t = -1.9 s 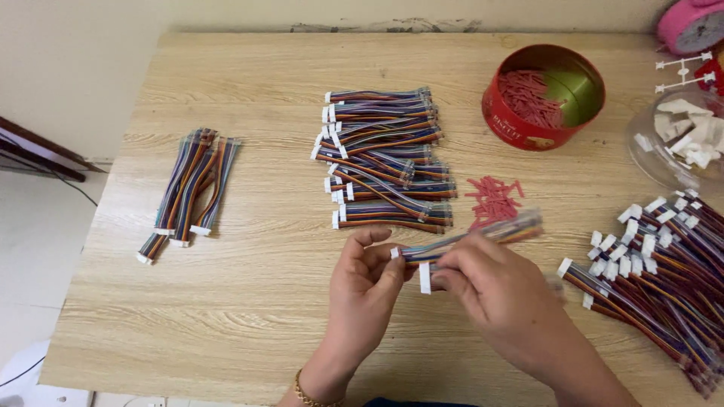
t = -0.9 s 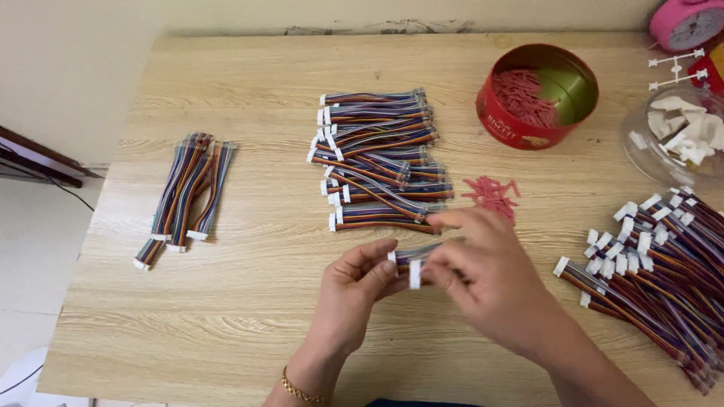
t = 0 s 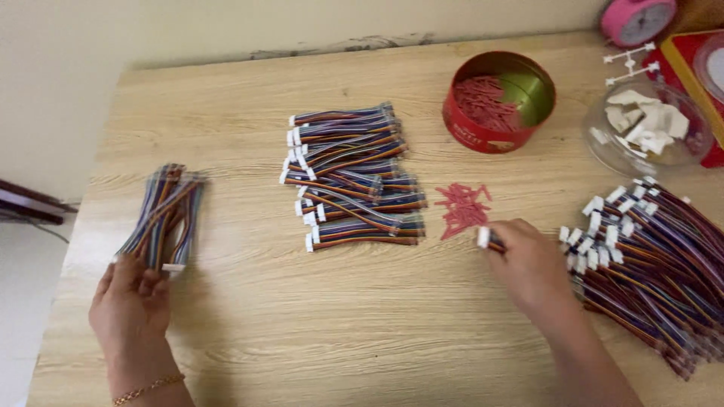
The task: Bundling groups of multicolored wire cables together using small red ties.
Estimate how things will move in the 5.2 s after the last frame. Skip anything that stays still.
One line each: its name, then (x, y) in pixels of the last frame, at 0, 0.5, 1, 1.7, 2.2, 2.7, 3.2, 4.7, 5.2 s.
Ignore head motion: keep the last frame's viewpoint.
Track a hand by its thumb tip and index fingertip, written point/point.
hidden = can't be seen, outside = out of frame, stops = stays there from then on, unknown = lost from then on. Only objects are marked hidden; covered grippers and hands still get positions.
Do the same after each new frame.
multicolored ribbon cable with white connector: (158, 215) (139, 234) stops
multicolored ribbon cable with thick white connector: (529, 260) (504, 252) (511, 255) (491, 285) (490, 297) (480, 301) (475, 317) (439, 315) (432, 320)
multicolored ribbon cable with white connector: (348, 208) (348, 208) (353, 217) (332, 206) (377, 257) (364, 248) (400, 244) (421, 275) (430, 286)
small red tie: hidden hidden hidden hidden (433, 277) hidden hidden (386, 293) hidden
left hand: (120, 257)/(126, 258) (288, 228)/(280, 210) (311, 204)/(309, 193) (293, 246)/(297, 244) (327, 281)/(336, 276) (313, 278)/(321, 268) (337, 284)/(345, 278) (364, 295)/(365, 280) (373, 306)/(366, 285)
right hand: (485, 243)/(487, 236) (470, 243)/(450, 227) (465, 248)/(476, 228) (453, 281)/(443, 265) (445, 284)/(442, 267) (434, 285)/(446, 271) (422, 311)/(413, 302) (390, 315)/(382, 282) (395, 329)/(360, 286)

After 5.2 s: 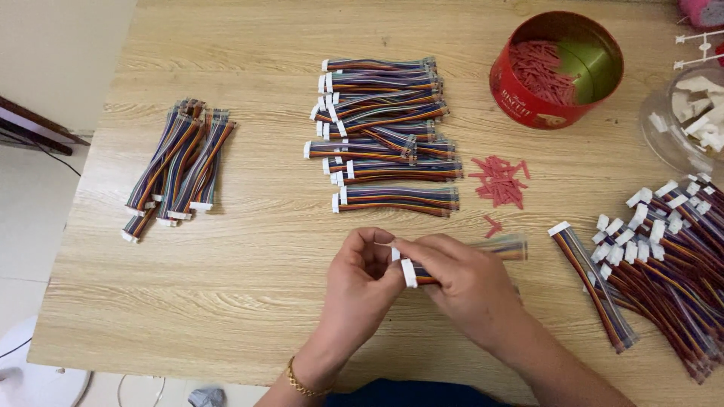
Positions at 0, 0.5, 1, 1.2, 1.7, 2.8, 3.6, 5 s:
multicolored ribbon cable with thick white connector: (464, 283) (470, 280) (485, 296) (481, 299) (472, 289) (476, 293) (468, 291) (478, 297)
multicolored ribbon cable with white connector: (462, 251) (463, 249) (490, 253) (487, 255) (477, 247) (479, 249) (475, 248) (483, 254)
left hand: (402, 264)/(396, 242) (404, 264)/(393, 240) (404, 269)/(401, 245) (404, 272)/(394, 240) (404, 261)/(394, 241) (403, 262)/(385, 227) (401, 255)/(388, 239) (400, 274)/(409, 252)
right hand: (423, 288)/(394, 241) (419, 289)/(407, 245) (428, 304)/(411, 254) (432, 305)/(413, 260) (423, 297)/(409, 253) (424, 303)/(409, 251) (414, 298)/(406, 253) (429, 288)/(416, 260)

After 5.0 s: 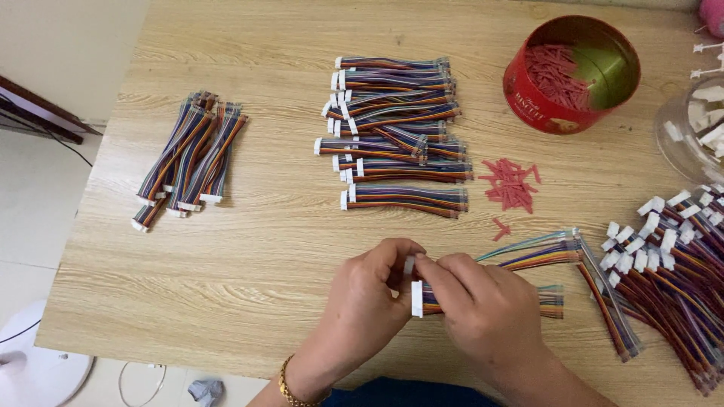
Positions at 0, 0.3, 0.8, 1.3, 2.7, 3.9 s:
multicolored ribbon cable with thick white connector: (489, 301) (489, 286) (488, 285) (488, 289) (489, 276) (512, 269)
multicolored ribbon cable with white connector: (496, 257) (487, 250) (483, 250) (487, 252) (478, 234) (512, 252)
small red tie: hidden (417, 255) (418, 258) hidden (405, 243) (433, 264)
left hand: (409, 275)/(418, 252) (410, 269)/(414, 241) (407, 266)/(419, 241) (416, 267)/(419, 246) (404, 247)/(410, 234) (424, 266)/(431, 246)
right hand: (438, 290)/(426, 261) (445, 291)/(426, 248) (437, 289)/(423, 244) (436, 295)/(423, 250) (438, 278)/(437, 253) (451, 265)/(461, 265)

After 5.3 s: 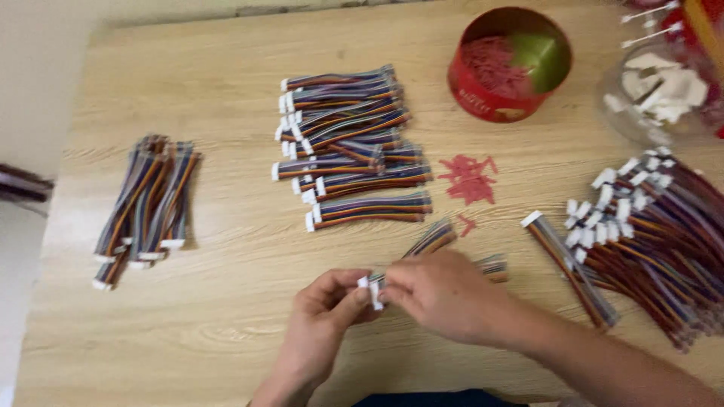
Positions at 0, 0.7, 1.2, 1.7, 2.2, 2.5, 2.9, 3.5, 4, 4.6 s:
multicolored ribbon cable with thick white connector: (441, 280) (512, 240) (515, 232) (509, 239) (521, 226) (527, 233) (511, 251) (437, 268) (466, 256) (522, 232)
multicolored ribbon cable with white connector: (414, 256) (381, 275) stops
multicolored ribbon cable with white connector: (366, 214) (366, 214) (374, 218) (368, 216) (364, 235) (378, 242) (393, 238) (429, 223) (414, 233) (421, 235)
small red tie: hidden hidden (467, 227) (470, 220) (474, 213) (476, 211) (443, 226) (382, 253) (407, 244) (477, 211)
left hand: (363, 290)/(370, 277) (317, 234)/(306, 219) (330, 230)/(316, 212) (325, 224)/(311, 214) (312, 245)/(307, 229) (313, 239)/(317, 232) (326, 247)/(332, 232) (348, 250)/(352, 238) (349, 255)/(354, 240) (343, 254)/(354, 242)
right hand: (383, 299)/(403, 294) (473, 238)/(465, 222) (476, 225)/(482, 214) (460, 230)/(472, 223) (476, 216)/(477, 203) (476, 219)/(472, 216) (456, 235)/(453, 239) (386, 267)/(376, 245) (419, 261)/(409, 246) (478, 222)/(479, 218)

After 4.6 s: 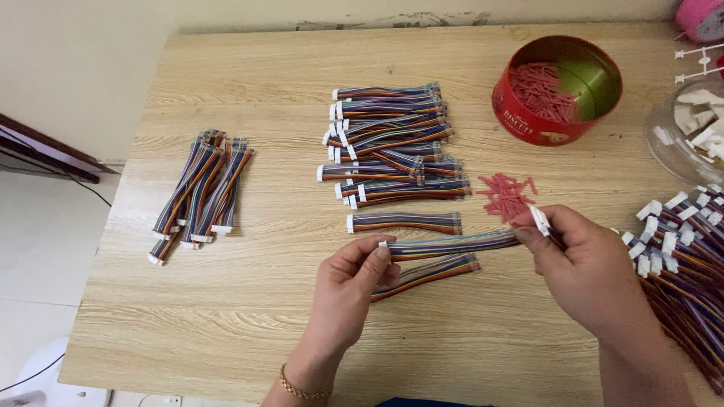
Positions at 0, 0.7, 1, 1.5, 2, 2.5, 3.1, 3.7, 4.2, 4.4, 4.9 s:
multicolored ribbon cable with thick white connector: (566, 249) (585, 234) (575, 253) (485, 279) (480, 282) (483, 293) (503, 294) (506, 296) (500, 297) (507, 293) (522, 291)
multicolored ribbon cable with white connector: (455, 244) (467, 240) (432, 223) (477, 218) (473, 242) (471, 256) (489, 259) (493, 260) (483, 259) (487, 255) (479, 262)
small red tie: (519, 224) (532, 201) (548, 198) (434, 253) (414, 256) (418, 261) (424, 266) (427, 267) (408, 255) (412, 256) (429, 289)
left hand: (383, 252)/(393, 241) (388, 251)/(397, 244) (369, 245)/(372, 235) (396, 247)/(407, 248) (407, 257)/(415, 247) (413, 267)/(407, 237) (409, 266)/(415, 250) (415, 267)/(422, 253) (408, 262)/(406, 246) (412, 264)/(409, 246) (420, 296)/(425, 279)
right hand: (520, 235)/(521, 231) (534, 212)/(532, 200) (559, 208)/(552, 199) (434, 267)/(427, 242) (433, 290)/(411, 244) (434, 303)/(416, 258) (443, 307)/(424, 249) (453, 306)/(431, 255) (433, 333)/(462, 255) (443, 301)/(461, 288) (445, 299)/(467, 300)

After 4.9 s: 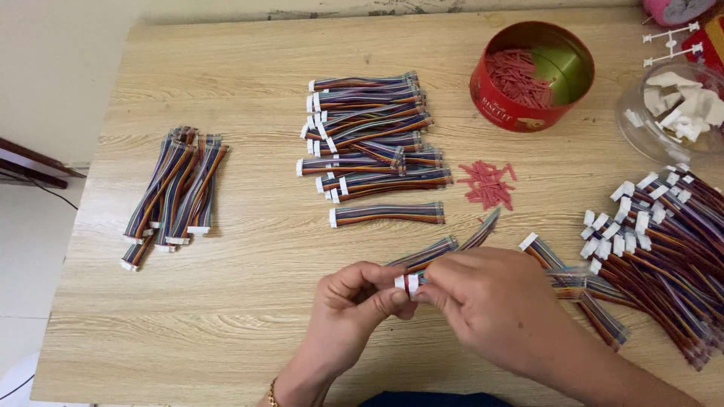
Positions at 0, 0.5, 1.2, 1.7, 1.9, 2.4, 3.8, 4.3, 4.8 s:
multicolored ribbon cable with thick white connector: (498, 283) (494, 279) (488, 282) (486, 279) (487, 281) (489, 281) (469, 278) (454, 279) (454, 272)
multicolored ribbon cable with white connector: (455, 256) (454, 261) (454, 263) (454, 264) (456, 265) (447, 265) (435, 237) (425, 229) (423, 227)
left hand: (399, 292)/(403, 275) (400, 291)/(403, 276) (399, 290)/(404, 284) (393, 286)/(402, 281) (397, 291)/(404, 284) (399, 287)/(405, 282) (383, 267)/(389, 258) stops
right hand: (422, 294)/(444, 294) (423, 294)/(437, 287) (421, 295)/(436, 293) (422, 294)/(432, 293) (423, 296)/(426, 294) (418, 293)/(425, 291) (409, 292)/(402, 268) (400, 285)/(395, 258) (395, 280)/(399, 261)

